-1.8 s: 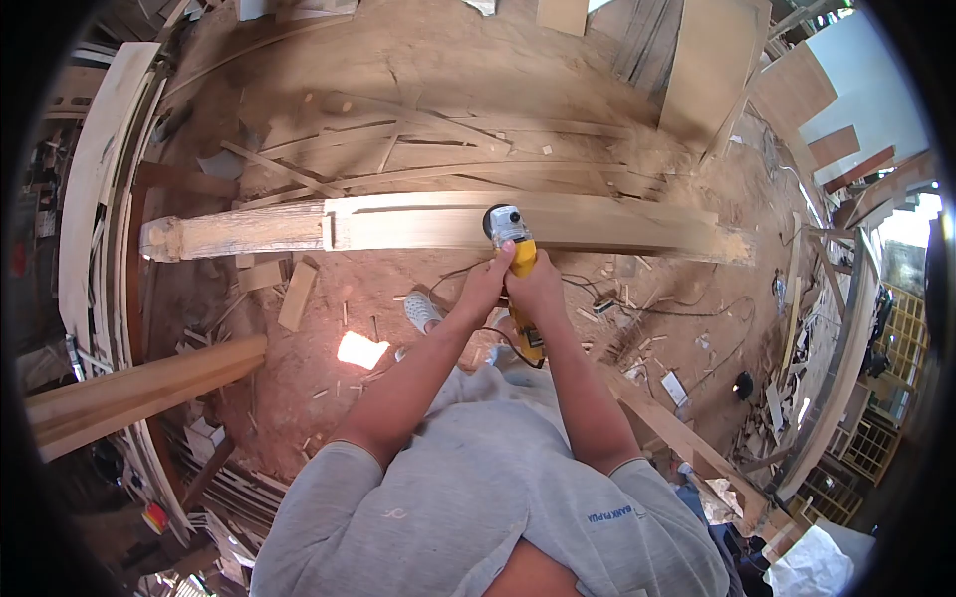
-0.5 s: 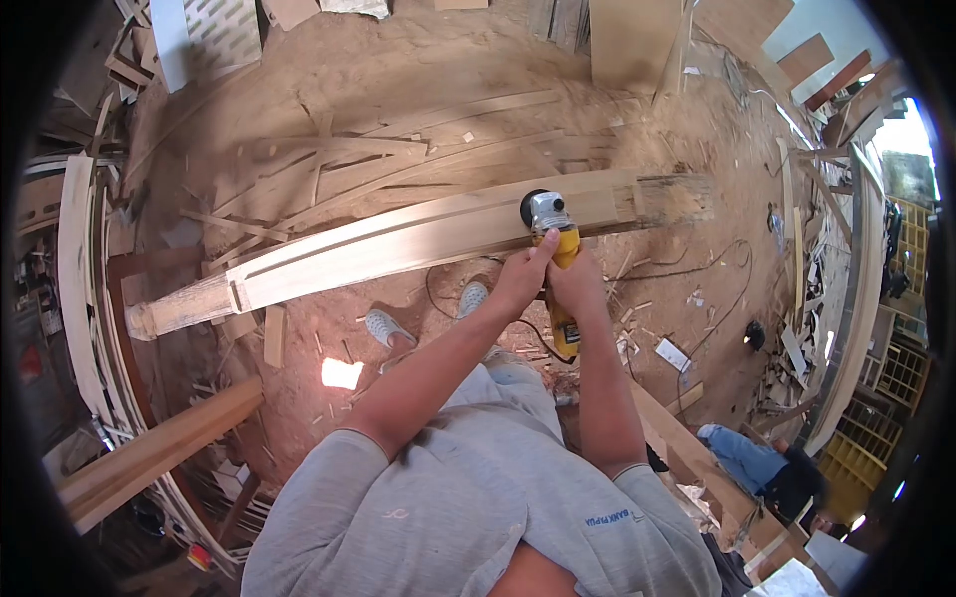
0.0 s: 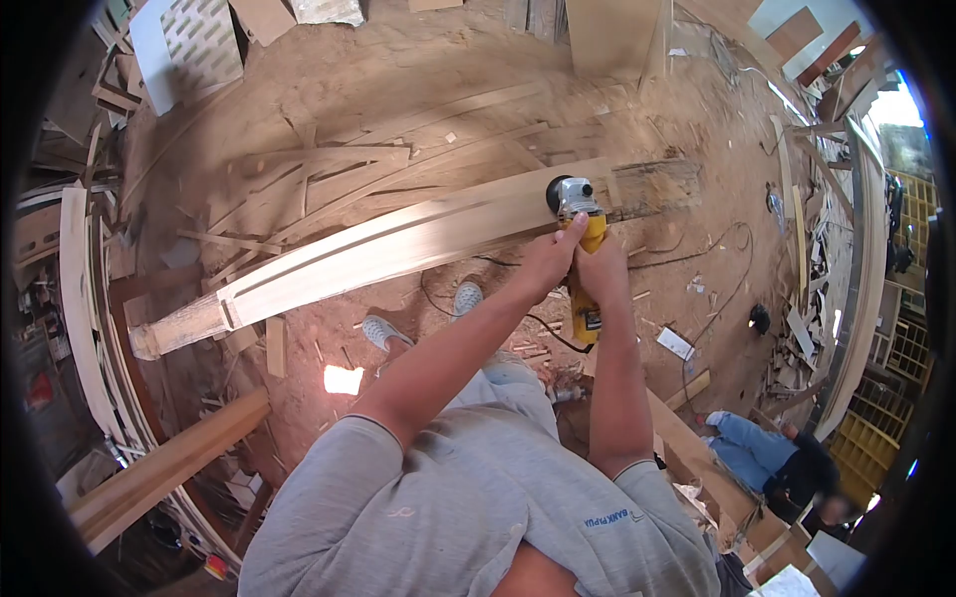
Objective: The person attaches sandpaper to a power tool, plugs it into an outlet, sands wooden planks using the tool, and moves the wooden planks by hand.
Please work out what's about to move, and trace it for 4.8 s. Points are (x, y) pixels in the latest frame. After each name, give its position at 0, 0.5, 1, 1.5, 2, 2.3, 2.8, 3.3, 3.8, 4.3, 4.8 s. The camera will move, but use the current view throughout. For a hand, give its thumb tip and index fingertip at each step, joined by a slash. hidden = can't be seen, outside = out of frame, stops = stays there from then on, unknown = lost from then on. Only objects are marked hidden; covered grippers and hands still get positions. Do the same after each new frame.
yellow angle grinder with sanding disc: (587, 233) (577, 250) (483, 274) (375, 304) (302, 326) (271, 334) (243, 335) (288, 309) (452, 265) (584, 231) (455, 221)
left hand: (577, 217)/(582, 255) (569, 235)/(575, 262) (467, 265)/(489, 292) (356, 299)/(386, 323) (281, 326)/(317, 338) (252, 336)/(286, 346) (225, 338)/(257, 341) (254, 322)/(258, 315) (368, 289)/(321, 258) (451, 277)/(411, 234) (339, 290)/(311, 268)
right hand: (567, 236)/(588, 236) (556, 252)/(577, 251) (464, 284)/(494, 277) (355, 316)/(389, 302) (291, 340)/(318, 323) (263, 349)/(282, 330) (240, 351)/(256, 331) (273, 326)/(304, 305) (424, 278)/(462, 267) (561, 232)/(580, 235) (428, 232)/(457, 223)

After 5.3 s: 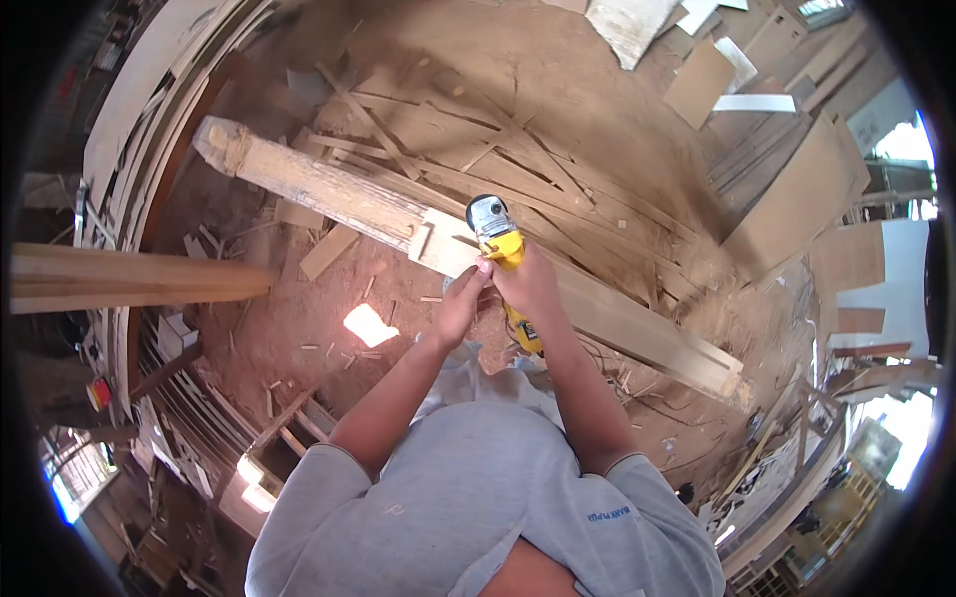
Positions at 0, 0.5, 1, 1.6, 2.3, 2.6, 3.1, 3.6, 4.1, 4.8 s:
yellow angle grinder with sanding disc: (503, 251) (452, 231) (450, 235) (478, 249) (538, 283) (577, 301) (626, 325) (661, 345) (695, 362) (722, 378)
left hand: (484, 262)/(500, 266) (443, 246)/(461, 249) (445, 250)/(460, 249) (473, 265)/(485, 262) (537, 298)/(540, 298) (575, 317)/(576, 315) (624, 343)/(620, 337) (657, 362)/(651, 362) (692, 378)/(684, 376) (722, 391)/(713, 387)
right hand: (486, 261)/(513, 253) (429, 246)/(464, 232) (431, 252)/(470, 238) (460, 261)/(492, 250) (520, 290)/(548, 288) (560, 309)/(584, 307) (611, 333)/(629, 331) (650, 351)/(662, 350) (685, 366)/(691, 365) (715, 379)/(716, 380)

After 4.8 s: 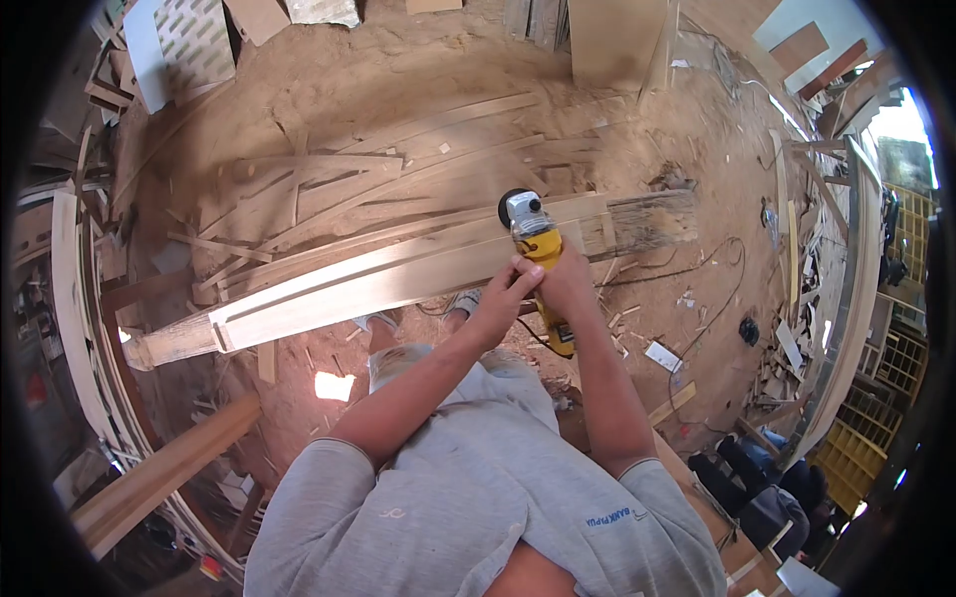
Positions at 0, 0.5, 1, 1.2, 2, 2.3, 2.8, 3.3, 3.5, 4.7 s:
yellow angle grinder with sanding disc: (539, 246) (582, 234) (605, 230) (614, 229) (615, 248) (558, 233) (484, 259) (419, 298) (359, 313) (234, 515)
shorter grooved wooden plank: (418, 270) (418, 270) (418, 270) (418, 270) (418, 270) (418, 270) (381, 272) (357, 284) (340, 320) (363, 571)
left hand: (537, 268)/(539, 265) (581, 255)/(581, 253) (605, 251)/(603, 246) (613, 245)/(608, 244) (567, 318)/(579, 263) (503, 317)/(517, 273) (378, 303)/(355, 251) (316, 331)/(307, 275) (301, 370)/(284, 315) (356, 588)/outside
right hand: (519, 259)/(546, 250) (564, 244)/(585, 237) (588, 238)/(606, 237) (594, 232)/(607, 232) (640, 204)/(624, 210) (580, 189)/(564, 199) (489, 212)/(489, 221) (410, 257)/(426, 257) (339, 275)/(360, 268) (214, 517)/(222, 501)

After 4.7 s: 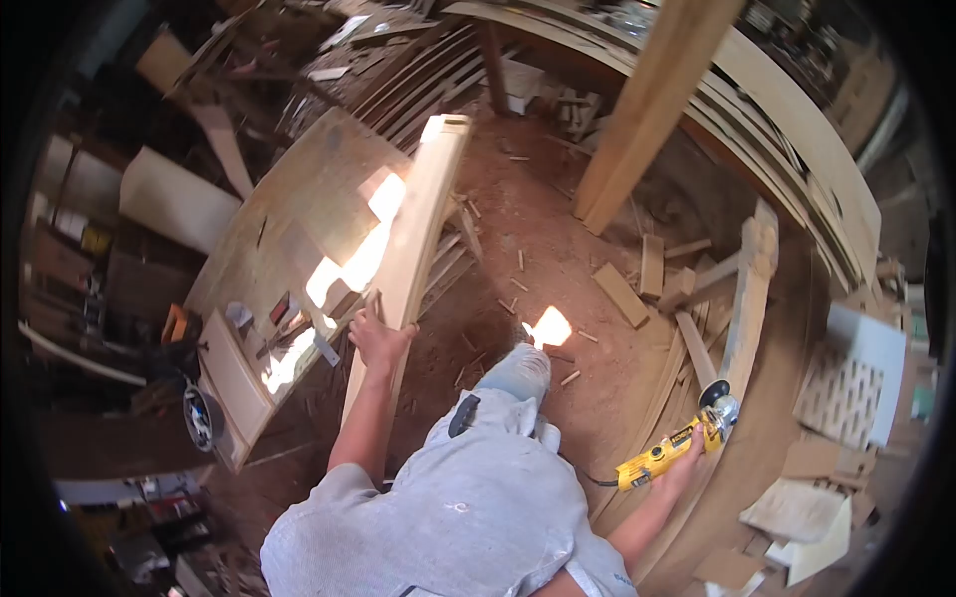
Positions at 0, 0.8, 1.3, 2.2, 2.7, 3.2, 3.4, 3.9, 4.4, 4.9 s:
yellow angle grinder with sanding disc: (680, 445) (625, 218) (691, 310) (730, 203) (745, 255) (703, 393) (671, 465) outside outside outside
shorter grooved wooden plank: (397, 284) (345, 228) (325, 167) (325, 167) hidden hidden hidden hidden hidden hidden
long grooved wooden plank: (645, 97) (645, 97) (645, 97) (669, 14) (621, 23) (722, 88) (782, 183) (826, 383) (752, 436) (692, 450)
left hand: (413, 331)/(376, 292) (345, 195)/(322, 200) (498, 89)/(493, 85) (663, 11)/(660, 15) (636, 17)/(635, 25) (729, 77)/(735, 85) (805, 192)/(800, 182) (899, 381)/(896, 353) (829, 407)/(826, 394) (771, 405)/(773, 419)
right hand: (704, 427)/(692, 427) (630, 195)/(635, 207) (702, 293)/(704, 299) (730, 194)/(736, 205) (738, 238)/(740, 252) (703, 372)/(710, 382) (672, 445)/(681, 456) outside outside outside

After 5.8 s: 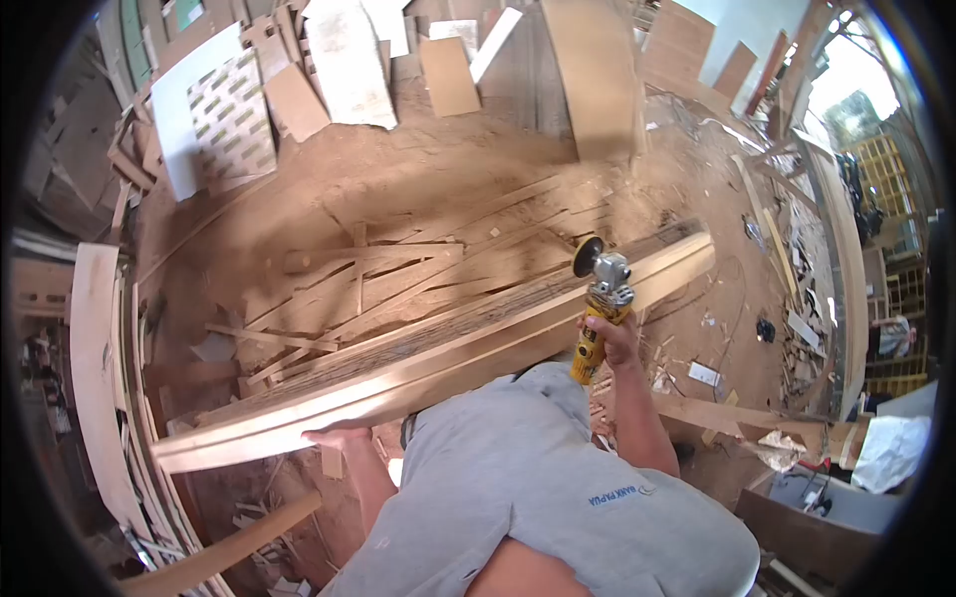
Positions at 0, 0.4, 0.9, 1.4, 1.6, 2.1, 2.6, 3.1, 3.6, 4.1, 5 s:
yellow angle grinder with sanding disc: (602, 310) (597, 309) (604, 306) (652, 307) (671, 300) (667, 275) (586, 312) (455, 387) (343, 439) (281, 468) (185, 447)
long grooved wooden plank: (426, 376) (405, 368) (410, 377) (488, 337) (494, 335) (477, 331) (405, 340) stops
left hand: (302, 432)/(319, 402) (306, 401)/(324, 387) (326, 397)/(323, 422) (524, 343)/(515, 284) (525, 343)/(514, 283) (538, 328)/(517, 263) (333, 417)/(303, 355) (325, 403)/(318, 361) (347, 507)/(323, 454) (296, 518)/(279, 490) (179, 464)/(193, 453)
right hand: (591, 322)/(592, 302) (594, 312)/(594, 298) (599, 307)/(600, 292) (641, 313)/(646, 296) (660, 307)/(662, 294) (660, 279)/(658, 263) (578, 315)/(577, 300) (445, 392)/(452, 369) (351, 422)/(339, 407) (270, 453)/(273, 448) (181, 453)/(187, 446)

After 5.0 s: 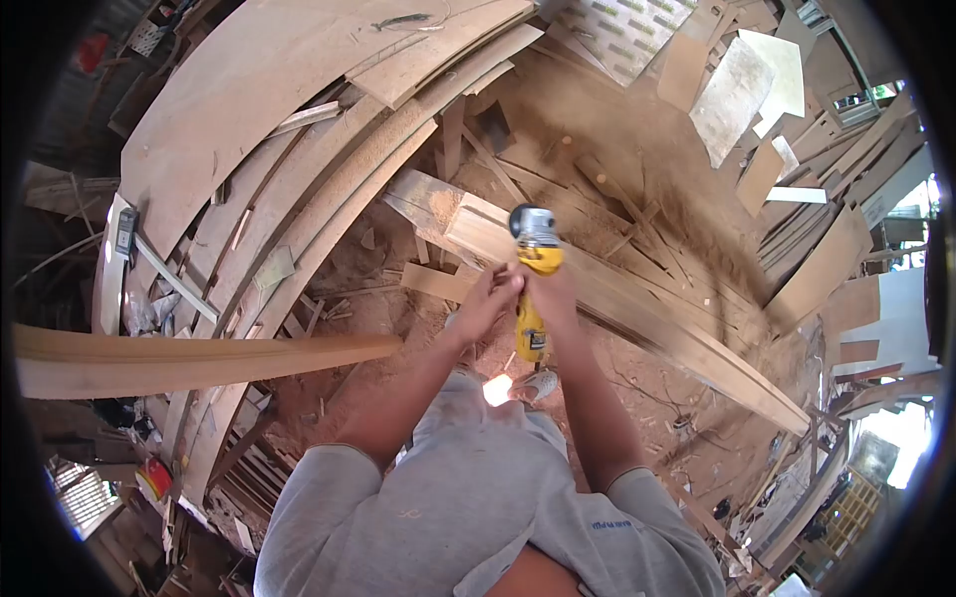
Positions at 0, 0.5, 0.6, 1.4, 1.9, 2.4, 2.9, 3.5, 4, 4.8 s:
yellow angle grinder with sanding disc: (536, 266) (485, 251) (485, 250) (540, 283) (544, 289) (477, 252) (543, 293) (647, 358) (699, 384) (598, 307)
left hand: (517, 280)/(512, 272) (474, 233)/(492, 259) (473, 232)/(491, 258) (537, 265)/(531, 302) (543, 271)/(536, 310) (465, 232)/(484, 261) (540, 279)/(538, 311) (655, 350)/(640, 372) (711, 377)/(692, 389) (596, 295)/(598, 317)
right hand: (518, 266)/(526, 262) (468, 255)/(490, 257) (468, 255)/(490, 256) (523, 281)/(545, 288) (528, 289)/(549, 294) (461, 255)/(486, 258) (527, 294)/(548, 300) (637, 357)/(643, 363) (693, 381)/(692, 386) (588, 314)/(601, 315)

